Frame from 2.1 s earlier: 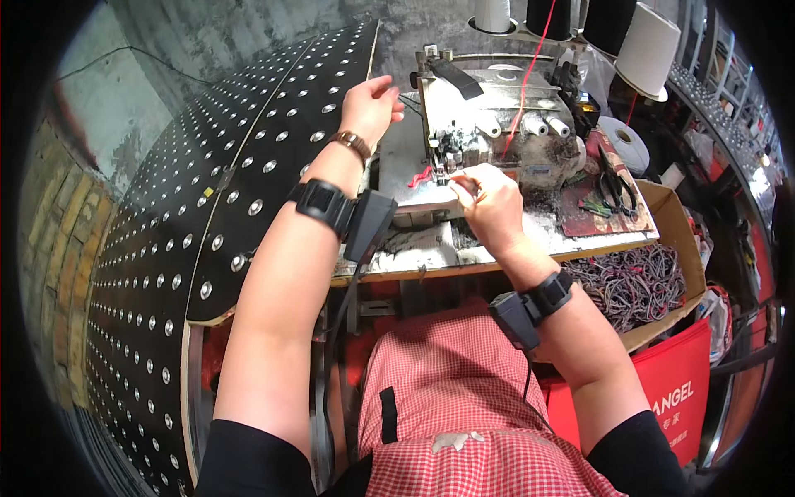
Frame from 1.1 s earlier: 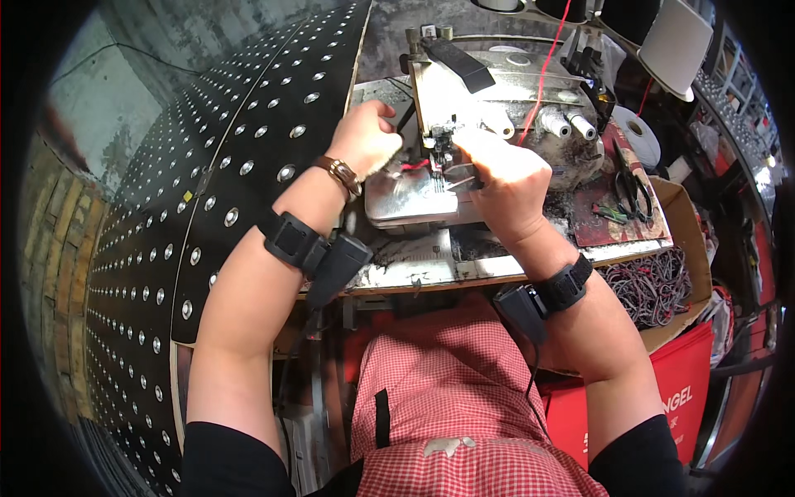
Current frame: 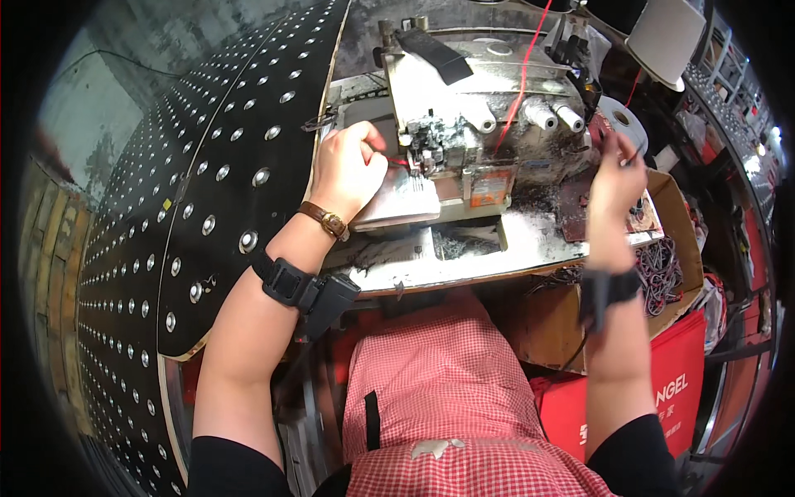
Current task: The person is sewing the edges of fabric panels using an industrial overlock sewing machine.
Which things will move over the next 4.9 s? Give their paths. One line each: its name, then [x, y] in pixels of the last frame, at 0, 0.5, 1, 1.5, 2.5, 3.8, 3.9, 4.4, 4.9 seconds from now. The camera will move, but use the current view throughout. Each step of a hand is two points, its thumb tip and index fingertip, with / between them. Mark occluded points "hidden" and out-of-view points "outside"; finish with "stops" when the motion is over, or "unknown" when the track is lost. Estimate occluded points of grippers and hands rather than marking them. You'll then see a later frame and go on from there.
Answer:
blue-handled thread snips: [631, 158] [553, 170] [441, 194] [440, 190] [453, 201] [457, 166] [454, 166] [434, 151] [490, 488]
red thread: [397, 162] [401, 172] [403, 179] [405, 181] [417, 170] [425, 185] stops
left hand: [371, 157]/[374, 150] [366, 175]/[382, 170] [373, 189]/[386, 183] [382, 192]/[394, 187] [405, 166]/[408, 168] [374, 157]/[348, 174] [370, 155]/[343, 172] [353, 155]/[328, 166] [370, 132]/[358, 138]
right hand: [612, 133]/[612, 137] [577, 172]/[587, 182] [435, 193]/[455, 189] [428, 188]/[449, 185] [448, 203]/[463, 197] [444, 164]/[442, 131] [446, 161]/[445, 136] [448, 172]/[455, 155] [504, 476]/[503, 462]

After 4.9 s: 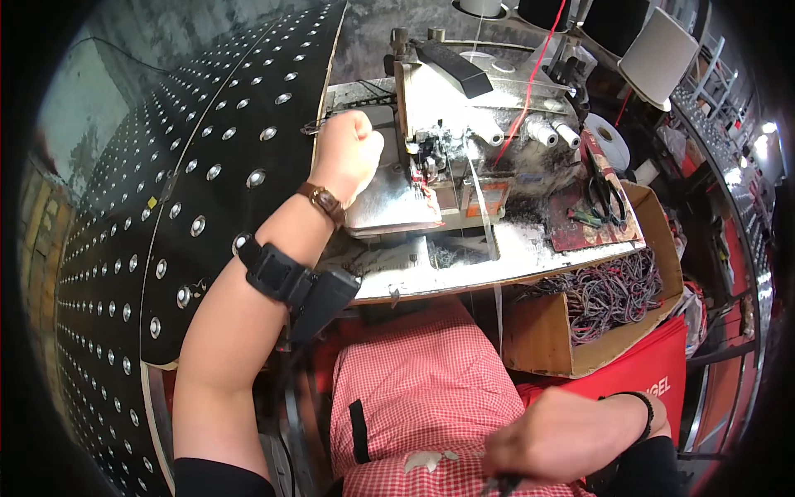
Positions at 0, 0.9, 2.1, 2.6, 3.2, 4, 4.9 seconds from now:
blue-handled thread snips: [503, 485] [504, 180] [506, 186] [505, 174] [463, 211] [385, 261] [395, 192]
red thread: [421, 186] [421, 186] [421, 186] [421, 186] [421, 186] [366, 227] [359, 210]
white thread: [482, 205] [475, 156] [470, 163] [461, 156] [338, 162] [393, 184] [363, 181]
left hand: [366, 140]/[355, 146] [167, 204]/[155, 198] [399, 159]/[394, 150] [377, 152]/[367, 150] [265, 155]/[252, 157] [372, 193]/[364, 196] [342, 227]/[323, 223]
right hand: [515, 471]/[512, 458] [485, 178]/[490, 182] [471, 182]/[468, 186] [468, 173]/[466, 167] [458, 217]/[457, 167] [362, 253]/[365, 244] [406, 193]/[406, 185]

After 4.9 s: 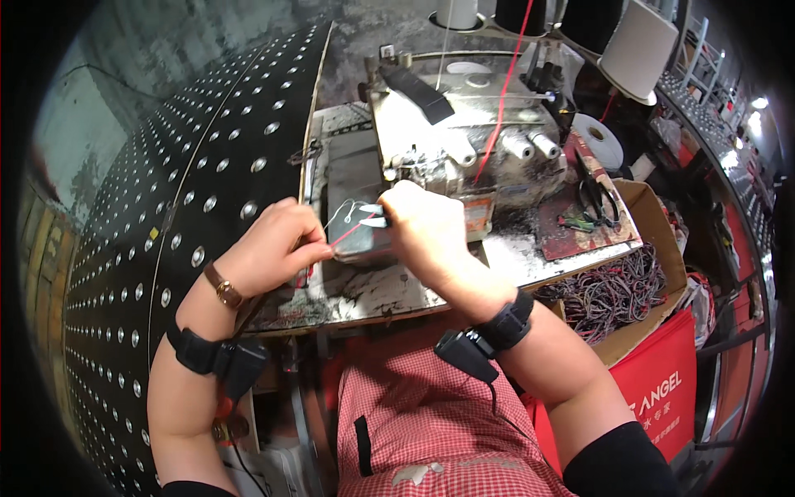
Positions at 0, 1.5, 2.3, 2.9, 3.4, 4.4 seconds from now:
blue-handled thread snips: [380, 216] hidden hidden [378, 394] [418, 287] [281, 354]
red thread: [344, 237] [257, 389] [265, 376] [323, 307] [344, 284] [247, 373]
white thread: [348, 207] hidden hidden hidden [391, 246] [347, 262]
left hand: [329, 254]/[312, 251] [252, 350]/[273, 334] [240, 331]/[247, 325] [344, 210]/[343, 216] [318, 186]/[310, 177] [243, 401]/[241, 427]
right hand: [391, 216]/[390, 208] [324, 415]/[298, 403] [323, 375]/[293, 343] [378, 372]/[360, 357] [396, 280]/[395, 269] [261, 368]/[248, 375]

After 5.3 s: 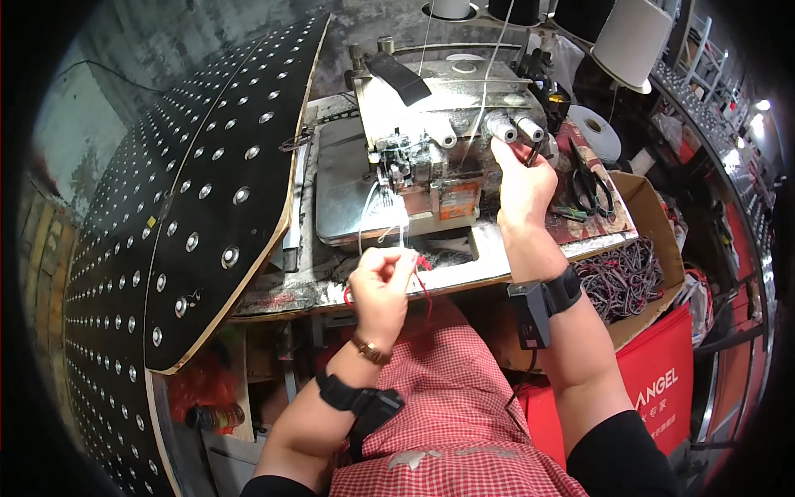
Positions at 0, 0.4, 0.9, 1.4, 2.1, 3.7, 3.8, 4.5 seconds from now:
blue-handled thread snips: [534, 154] [530, 177] [522, 213] [479, 473] [515, 236] [319, 344] [306, 359] [298, 420]
red thread: [420, 273] [362, 290] [199, 307] [157, 346] [175, 232] [147, 477] [149, 479] [263, 451]
white thread: [400, 226] [360, 214] [271, 215] [256, 233] [275, 244] [276, 298] [247, 330] [334, 301]
left hand: [407, 253]/[409, 255] [339, 242]/[342, 250] [136, 264]/[135, 268] [109, 284]/[114, 279] [185, 233]/[177, 196] unknown
right hand: [498, 142]/[502, 141] [506, 261]/[494, 248] [519, 184]/[498, 166] [466, 451]/[432, 434] [520, 198]/[490, 173] [330, 308]/[314, 317] [276, 330]/[260, 332] [293, 458]/[254, 406]

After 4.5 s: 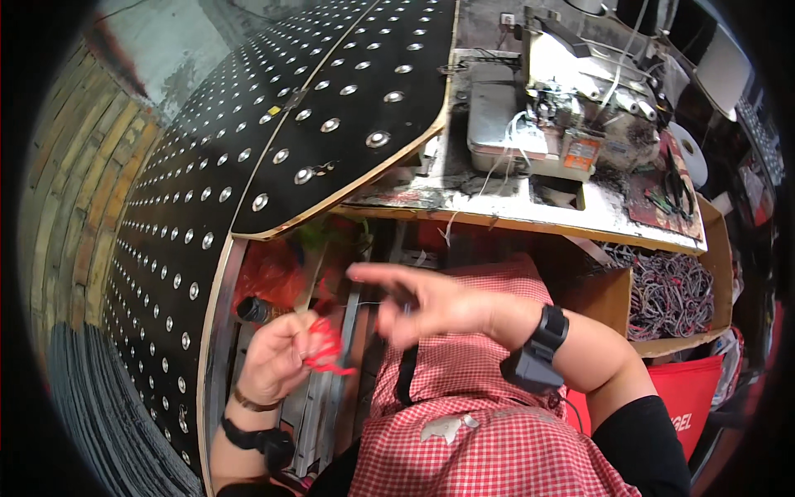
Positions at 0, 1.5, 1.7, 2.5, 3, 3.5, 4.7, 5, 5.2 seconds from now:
blue-handled thread snips: [404, 298] [583, 192] [560, 158] [536, 152] [538, 154] [538, 154] [615, 155] [629, 156] [629, 156]
red thread: [324, 345] [687, 286] stops
white thread: [482, 186] [504, 108] [487, 151] [487, 151] [514, 107] [511, 109] [472, 88] [507, 93] [507, 93]
left hand: [304, 357]/[300, 356] [478, 88]/[472, 84] [500, 99]/[497, 90] [502, 43]/[501, 41] [500, 107]/[497, 113] [492, 108]/[487, 112] [446, 82]/[440, 82] [467, 129]/[477, 92] [491, 171]/[494, 132]
right hand: [385, 336]/[356, 279] [566, 184]/[565, 173] [546, 147]/[547, 137] [524, 141]/[531, 137] [523, 140]/[528, 135] [523, 141]/[529, 138] [635, 149]/[644, 154] [665, 153]/[667, 151] [654, 127]/[642, 119]

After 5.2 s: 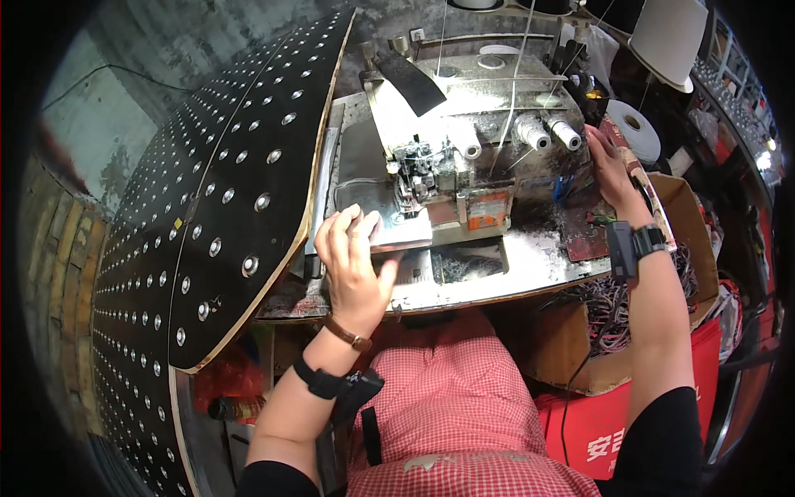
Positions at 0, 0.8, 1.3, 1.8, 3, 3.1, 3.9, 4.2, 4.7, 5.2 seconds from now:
left hand: [387, 258]/[374, 219] [374, 247]/[372, 220] [369, 244]/[364, 221] [363, 246]/[360, 221] [361, 244]/[358, 225] [360, 244]/[358, 225] [367, 252]/[361, 227] [399, 263]/[367, 220] [365, 199]/[354, 168] [358, 180]/[352, 182]
right hand: [593, 132]/[577, 124] [591, 121]/[575, 119] [579, 108]/[564, 139] [589, 109]/[558, 136] [581, 120]/[561, 136] [581, 121]/[561, 135] [586, 127]/[564, 129] [611, 135]/[602, 129] [483, 167]/[494, 150] [482, 148]/[513, 155]

